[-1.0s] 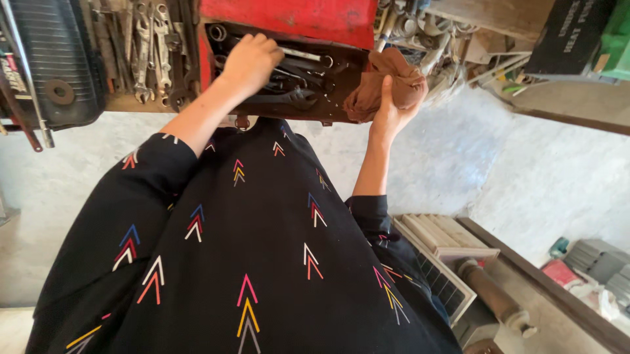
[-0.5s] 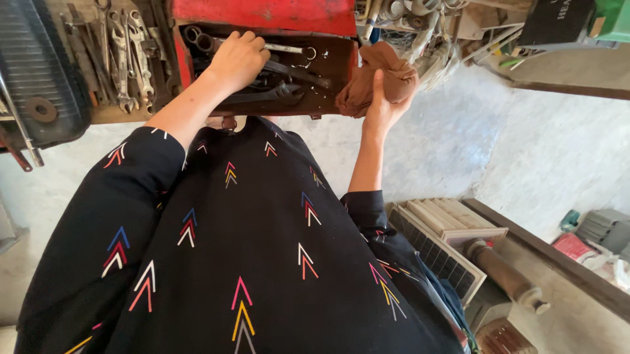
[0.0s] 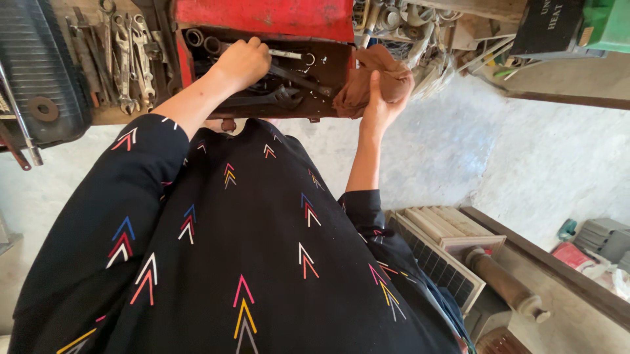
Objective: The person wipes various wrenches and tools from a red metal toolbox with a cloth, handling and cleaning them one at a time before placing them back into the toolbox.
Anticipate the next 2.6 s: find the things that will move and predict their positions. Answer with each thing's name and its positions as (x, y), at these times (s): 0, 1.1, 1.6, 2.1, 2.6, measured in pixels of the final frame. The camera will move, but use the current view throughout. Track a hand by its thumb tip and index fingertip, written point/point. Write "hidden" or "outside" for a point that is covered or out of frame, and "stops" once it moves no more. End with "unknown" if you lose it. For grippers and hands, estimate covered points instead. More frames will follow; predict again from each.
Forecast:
brown cloth: (374, 81) (375, 80) (373, 78) (311, 68) (279, 44)
long dark ring wrench: (278, 72) (275, 48) (271, 40) stops
left hand: (259, 65)/(258, 60) (254, 50)/(259, 38) (257, 47)/(259, 32) (227, 55)/(226, 35) (156, 96)/(136, 96)
right hand: (375, 73)/(404, 65) (375, 73)/(404, 64) (375, 72)/(403, 64) (310, 65)/(333, 42) (275, 40)/(299, 10)

